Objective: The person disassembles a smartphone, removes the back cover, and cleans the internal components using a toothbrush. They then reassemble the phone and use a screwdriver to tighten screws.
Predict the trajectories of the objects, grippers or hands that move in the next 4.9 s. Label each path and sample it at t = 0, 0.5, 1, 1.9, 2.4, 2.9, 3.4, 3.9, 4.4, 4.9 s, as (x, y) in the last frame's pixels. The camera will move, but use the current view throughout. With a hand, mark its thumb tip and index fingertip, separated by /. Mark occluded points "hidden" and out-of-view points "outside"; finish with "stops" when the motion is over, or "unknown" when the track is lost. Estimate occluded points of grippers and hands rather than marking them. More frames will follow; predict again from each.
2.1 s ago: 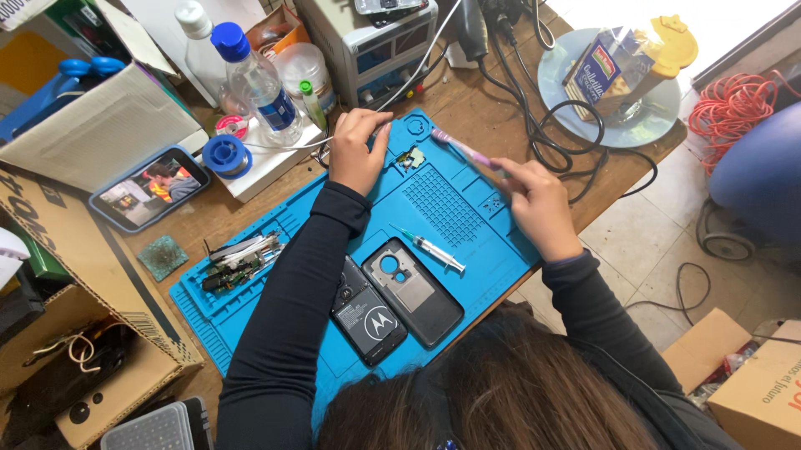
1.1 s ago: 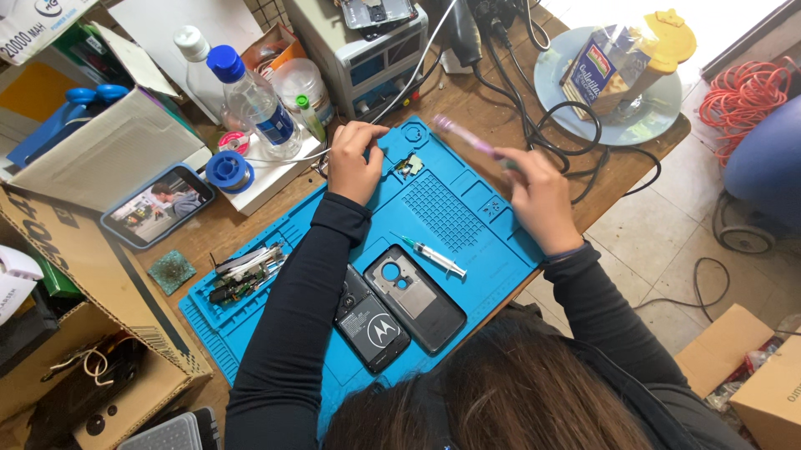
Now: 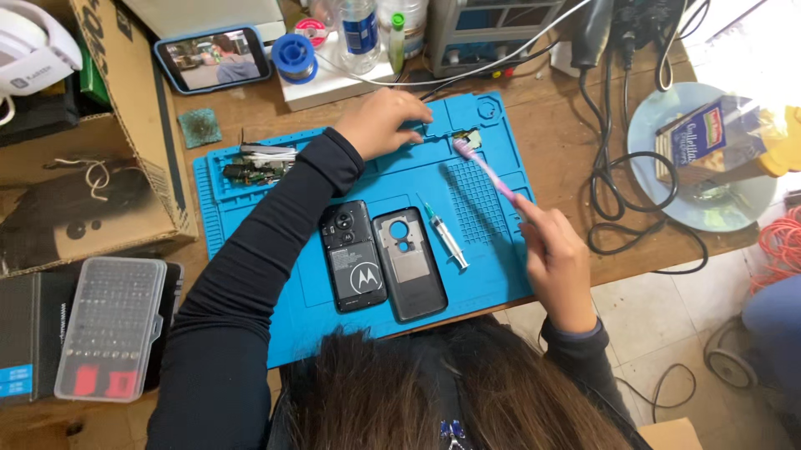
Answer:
pink and white toothbrush: (497, 183) (489, 168) (487, 138) (491, 192) (243, 359) (269, 395) (275, 370) (464, 215) (476, 204) (467, 201)
syringe with green tip: (447, 239) (447, 239) (447, 239) (447, 239) (447, 239) (447, 239) (447, 239) (447, 239) (447, 239) (441, 204)
left hand: (420, 138)/(428, 123) (415, 135)/(423, 123) (418, 139)/(425, 130) (438, 170)/(431, 140) outside/(140, 386) outside/(193, 440) (161, 425)/(194, 402) (305, 322)/(325, 308) (355, 298)/(363, 276) (350, 292)/(360, 270)
right hand: (527, 224)/(515, 197) (524, 196)/(503, 177) (542, 154)/(482, 141) (511, 229)/(506, 205) (303, 359)/(273, 348) (321, 364)/(298, 374) (325, 365)/(301, 358) (488, 248)/(480, 245) (459, 267)/(433, 250) (464, 229)/(443, 226)

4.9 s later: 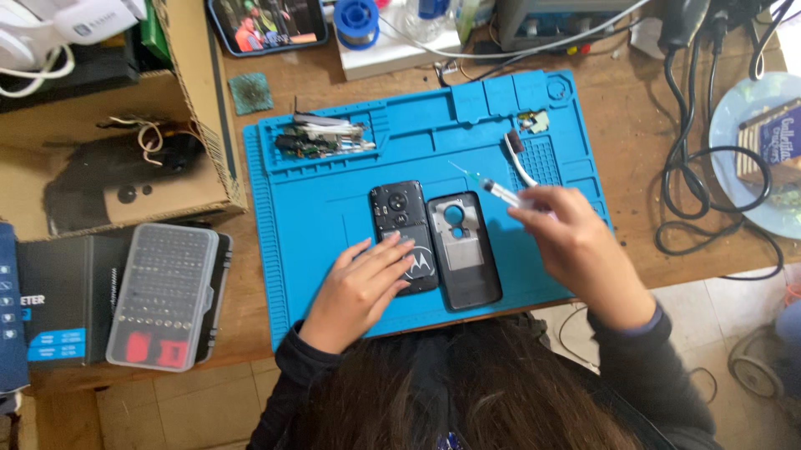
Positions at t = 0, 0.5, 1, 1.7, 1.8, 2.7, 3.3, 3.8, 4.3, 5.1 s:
syringe with green tip: (506, 195) (426, 108) (417, 116) stops
black phone back cover: (464, 250) (464, 250) (464, 250) (465, 251) (466, 250) (473, 221) stops
left hand: (407, 281)/(419, 259) (400, 290)/(412, 262) (399, 294)/(411, 265) (385, 281)/(366, 295) (374, 276)/(349, 311) (351, 282)/(335, 324) (414, 307)/(387, 238) (414, 298)/(386, 240) stops
right hand: (533, 223)/(512, 218) (469, 115)/(433, 118) (476, 108)/(438, 102) (485, 311)/(454, 273) (483, 311)/(469, 275) (494, 276)/(477, 243) (430, 200)/(424, 168) (421, 191)/(421, 183) (417, 190)/(418, 182) (417, 183)/(420, 177)

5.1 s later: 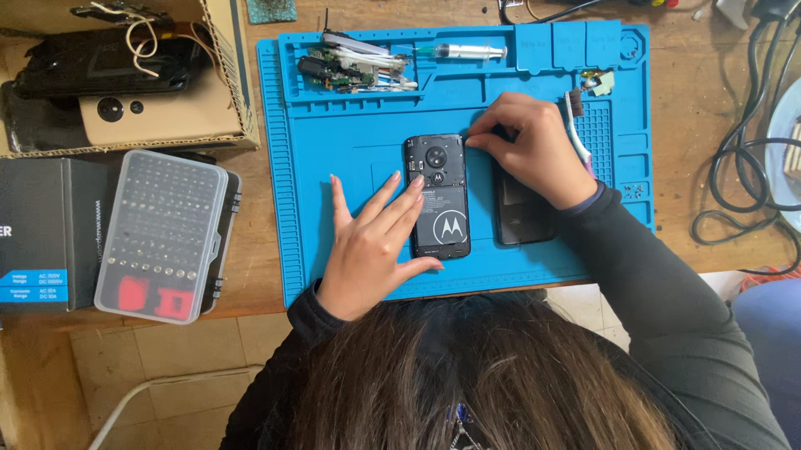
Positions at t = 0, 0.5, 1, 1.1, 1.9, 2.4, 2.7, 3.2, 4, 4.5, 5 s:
black Motorola smartphone: (438, 198) (438, 198) (438, 198) (438, 198) (421, 188) (409, 210) (430, 232) stops
left hand: (447, 265)/(425, 198) (446, 264)/(426, 198) (444, 268)/(430, 200) (447, 266)/(431, 202) (443, 249)/(387, 168) (415, 224)/(390, 171) (417, 222)/(425, 202) (418, 221)/(427, 206) (422, 227)/(425, 221) stops
right hand: (466, 135)/(471, 128) (494, 113)/(486, 125) (519, 125)/(527, 128) (504, 148)/(488, 144) (478, 198)/(472, 218) (492, 187)/(477, 170) (497, 214)/(478, 188) (488, 208)/(477, 185) (488, 196)/(478, 197) (490, 200)/(480, 202) (496, 201)/(483, 204)

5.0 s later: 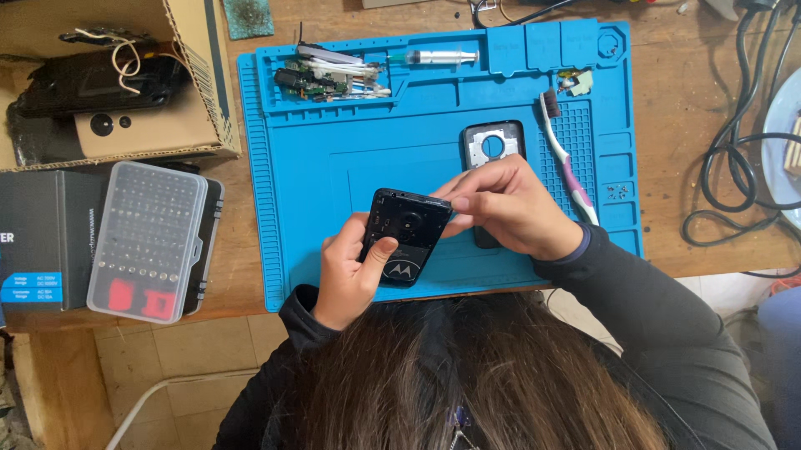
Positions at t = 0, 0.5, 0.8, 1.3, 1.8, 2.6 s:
black Motorola smartphone: (405, 238) (408, 238) (407, 239) (409, 239) (408, 242) (432, 209)
left hand: (388, 233)/(392, 226) (392, 238)/(396, 231) (389, 239)/(392, 229) (392, 236)/(395, 228) (399, 241)/(396, 235) (435, 271)/(408, 193)
right hand: (456, 205)/(444, 208) (457, 206)/(448, 206) (457, 209)/(443, 207) (457, 207)/(444, 208) (452, 216)/(443, 213) (422, 204)/(432, 124)

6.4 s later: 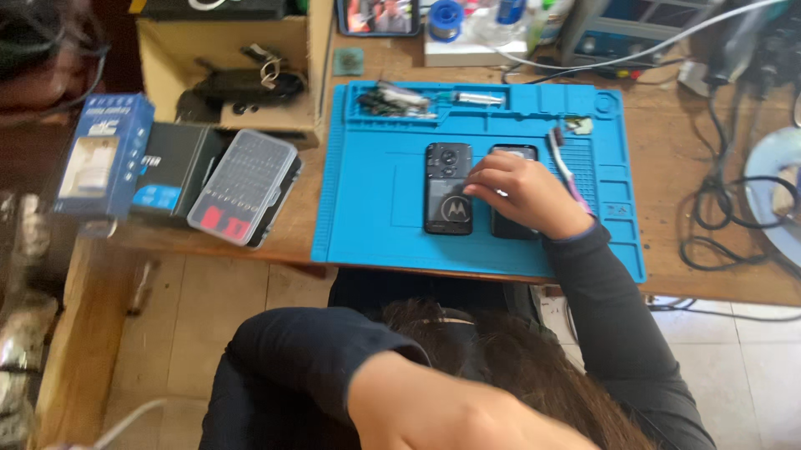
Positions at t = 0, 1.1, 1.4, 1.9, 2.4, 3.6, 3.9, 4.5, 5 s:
screwdriver bit case with clear lid: (245, 188) (260, 177) (357, 203) (362, 214) (354, 220) (358, 215) (356, 211) (386, 225) (398, 238)
left hand: outside (296, 212)/(214, 146) (374, 246)/(303, 163) (379, 250)/(323, 174) (361, 289)/(331, 201) (233, 232)/(288, 193) (225, 227)/(292, 192) (266, 267)/(324, 241) (259, 269)/(341, 271)
right hand: (467, 191)/(471, 187) (444, 242)/(438, 236) (392, 233)/(389, 248) (381, 229)/(389, 234) (368, 227)/(396, 252) (396, 237)/(405, 262) (390, 240)/(399, 263) (419, 213)/(417, 236) (402, 210)/(408, 183)

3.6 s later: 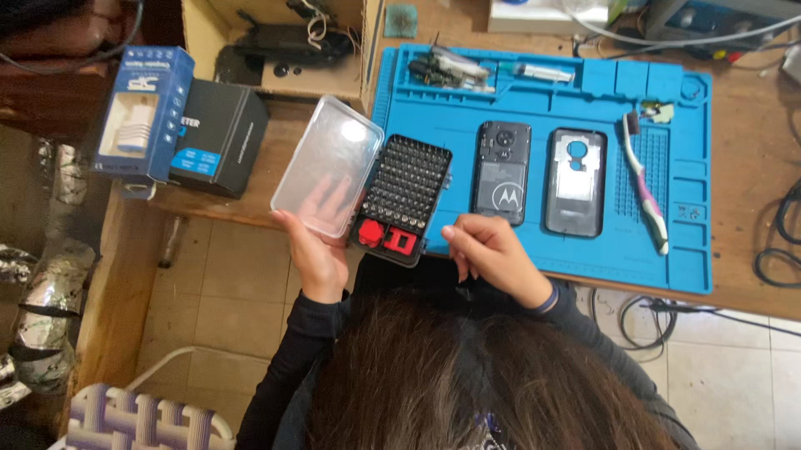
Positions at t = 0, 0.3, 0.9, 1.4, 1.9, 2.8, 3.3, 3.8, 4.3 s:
screwdriver bit case with clear lid: (402, 199) (401, 195) (427, 206) (435, 214) (429, 200) (426, 182) (428, 188) (427, 193) (427, 195)
small screwdriver bit: hidden hidden hidden hidden (410, 180) (598, 123) hidden hidden hidden
left hand: (272, 212)/(328, 171) (265, 207)/(333, 170) (302, 246)/(361, 222) (293, 247)/(376, 253) (286, 261)/(371, 234) (365, 277)/(362, 199) (435, 256)/(415, 188) (355, 237)/(342, 208) (390, 246)/(388, 219)
right hand: (444, 228)/(451, 255) (437, 230)/(444, 256) (470, 203)/(464, 227) (450, 197)/(462, 169) (423, 186)/(426, 153) (625, 106)/(641, 105) (531, 186)/(551, 170) (446, 265)/(443, 241) (445, 265)/(446, 251)

